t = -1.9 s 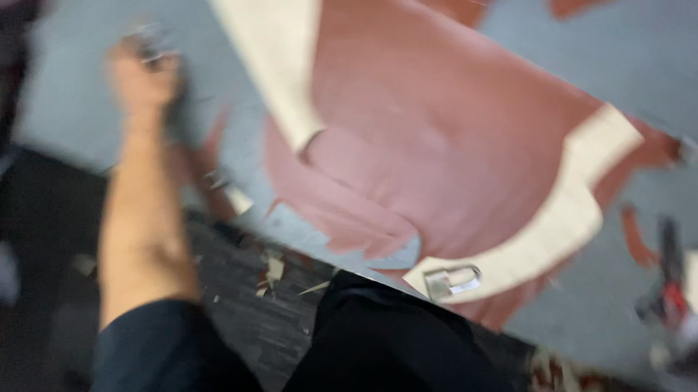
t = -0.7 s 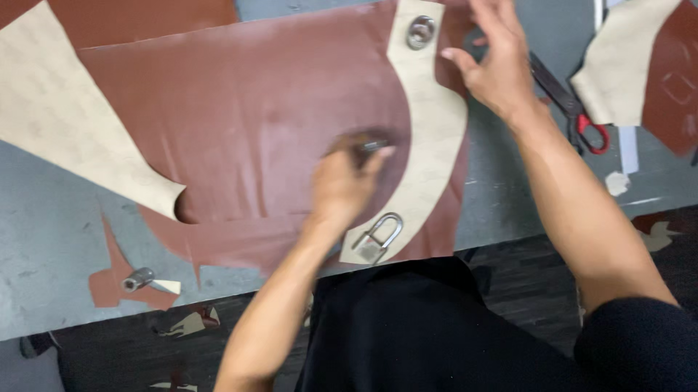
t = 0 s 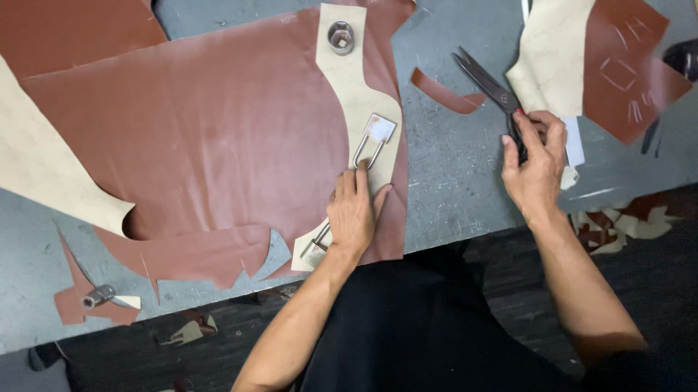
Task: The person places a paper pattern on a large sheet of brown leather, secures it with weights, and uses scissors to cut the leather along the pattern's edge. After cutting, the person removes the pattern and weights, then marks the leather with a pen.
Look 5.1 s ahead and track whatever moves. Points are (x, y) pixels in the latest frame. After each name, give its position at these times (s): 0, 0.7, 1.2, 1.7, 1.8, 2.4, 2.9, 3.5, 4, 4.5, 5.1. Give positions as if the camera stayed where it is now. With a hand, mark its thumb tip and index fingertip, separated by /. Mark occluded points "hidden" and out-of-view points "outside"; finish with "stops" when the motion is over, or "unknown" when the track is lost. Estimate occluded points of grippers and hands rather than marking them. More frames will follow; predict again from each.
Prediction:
black scissors with red handle: (508, 106) (502, 100) (503, 99) (504, 98) (504, 97) (503, 98) (504, 97) (504, 99) (506, 98) (518, 154) (361, 306)
long-shackle padlock with shiny square body: (374, 139) (379, 132) (382, 128) (380, 127) (380, 127) (377, 129) (377, 139) stops
left hand: (392, 184)/(364, 157) (394, 158)/(364, 121) (393, 135)/(368, 101) (395, 134)/(364, 104) (394, 133)/(364, 103) (388, 138)/(362, 107) (421, 181)/(411, 147) (429, 383)/(462, 371) (436, 383)/(452, 368) outside (238, 359)/(241, 351)
right hand: (507, 142)/(516, 117) (512, 152)/(515, 109) (512, 147)/(515, 103) (513, 147)/(514, 102) (512, 146)/(513, 102) (511, 147)/(514, 102) (513, 147)/(514, 101) (511, 149)/(514, 103) (514, 148)/(522, 89) (519, 195)/(533, 136) (359, 362)/(356, 332)

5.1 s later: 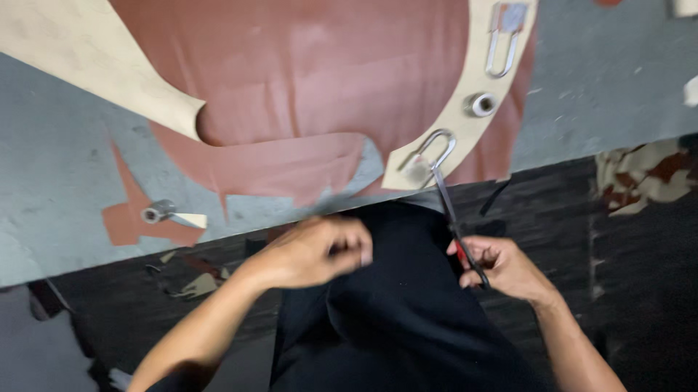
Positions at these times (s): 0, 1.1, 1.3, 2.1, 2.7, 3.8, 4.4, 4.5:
black scissors with red handle: (454, 226) (359, 247) (359, 249) (359, 240) (363, 229) (353, 237) (311, 230) (306, 223)
left hand: (366, 257)/(363, 252) (357, 200)/(384, 174) (357, 201)/(383, 175) (357, 200)/(387, 166) (356, 199)/(392, 149) (384, 200)/(423, 180) (380, 179)/(409, 190) (384, 179)/(405, 188)
right hand: (459, 280)/(451, 252) (330, 282)/(341, 264) (329, 285)/(340, 267) (331, 273)/(342, 258) (335, 259)/(344, 248) (331, 258)/(337, 251) (276, 248)/(283, 241) (268, 230)/(274, 226)

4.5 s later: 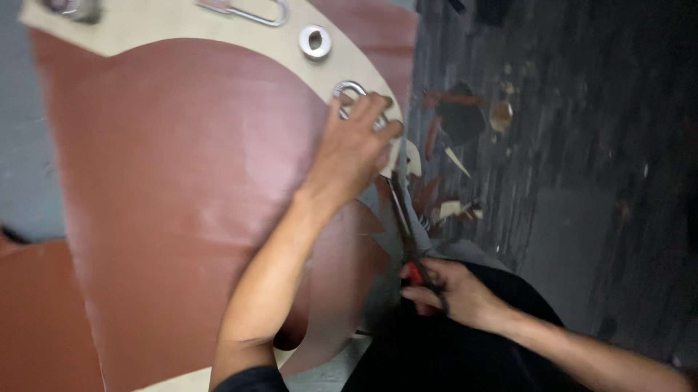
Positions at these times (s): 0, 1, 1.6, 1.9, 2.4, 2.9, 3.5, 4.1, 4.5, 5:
black scissors with red handle: (411, 246) (377, 232) (378, 232) (378, 232) (381, 231) (382, 227) (386, 221) (390, 214) (395, 211) (401, 199)
left hand: (384, 151)/(401, 130) (382, 159)/(398, 130) (383, 161)/(398, 133) (384, 162)/(399, 132) (382, 163)/(398, 135) (381, 168)/(399, 132) stops
right hand: (408, 290)/(404, 279) (346, 269)/(347, 266) (345, 267)/(350, 267) (346, 267)/(352, 270) (348, 268)/(355, 272) (350, 262)/(356, 265) (353, 257)/(359, 259) (361, 250)/(367, 252) (367, 247)/(374, 250) (376, 239)/(380, 239)

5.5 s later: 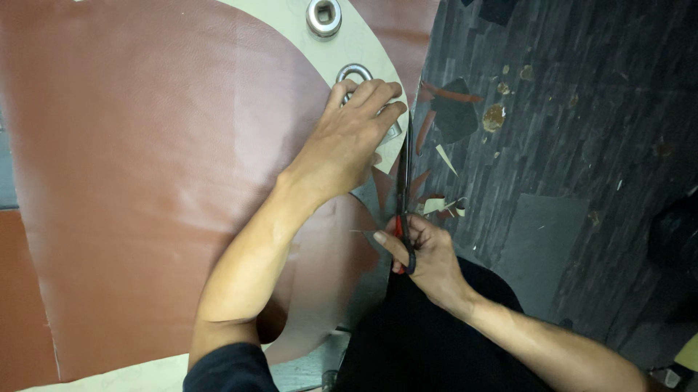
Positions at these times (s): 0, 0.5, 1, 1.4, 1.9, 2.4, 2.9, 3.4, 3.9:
black scissors with red handle: (404, 194) (413, 185) (426, 168) (428, 154) (431, 134) (425, 112) (422, 96) (418, 83) (420, 71)
left hand: (371, 162)/(404, 110) (351, 156)/(393, 91) (362, 163)/(386, 83) (361, 156)/(383, 69) (364, 154)/(380, 69) (357, 155)/(380, 71) (358, 152)/(379, 66) (386, 144)/(375, 54) (352, 31)/outside
right hand: (379, 237)/(384, 237) (396, 233)/(401, 230) (415, 217)/(418, 212) (420, 200)/(422, 193) (427, 185)/(436, 175) (426, 168)/(434, 156) (423, 153)/(430, 141) (422, 133)/(428, 122) (427, 123)/(432, 114)

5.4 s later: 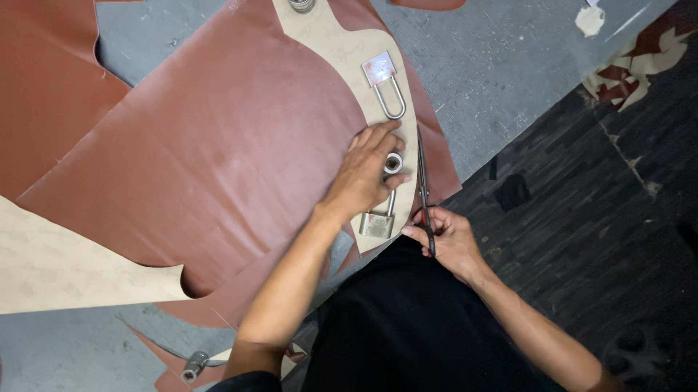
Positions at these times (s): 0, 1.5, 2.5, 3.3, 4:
black scissors with red handle: (423, 194) (427, 179) (427, 160) (425, 133) (426, 119)
left hand: (405, 176)/(401, 147) (387, 132)/(403, 83) (387, 129)/(399, 65) (377, 119)/(396, 53) (375, 109)/(390, 39)
right hand: (405, 229)/(412, 225) (415, 220)/(417, 215) (413, 200)/(420, 194) (412, 175)/(417, 169) (416, 163)/(419, 155)

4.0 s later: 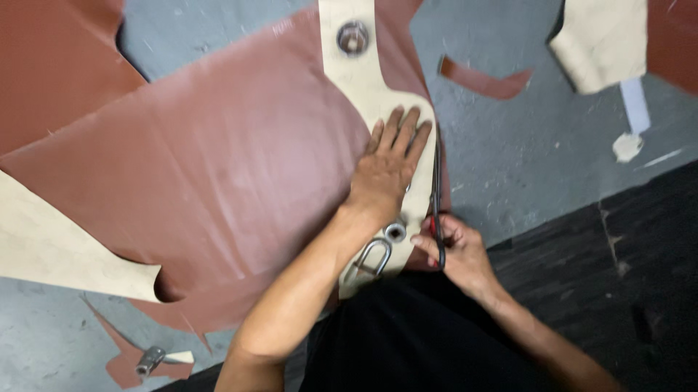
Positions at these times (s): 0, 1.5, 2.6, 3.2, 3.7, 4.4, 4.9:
black scissors with red handle: (437, 198) (434, 197) (440, 195) (444, 194) (452, 186) (471, 173) (487, 157)
left hand: (391, 179)/(426, 121) (392, 180)/(425, 121) (423, 149)/(429, 117) (423, 149)/(430, 118) (425, 148)/(431, 116) (427, 145)/(428, 106) (427, 141)/(426, 104)
right hand: (416, 240)/(420, 230) (415, 233)/(418, 227) (423, 236)/(426, 230) (424, 238)/(431, 231) (438, 232)/(444, 222) (468, 220)/(473, 207) (495, 208)/(499, 191)

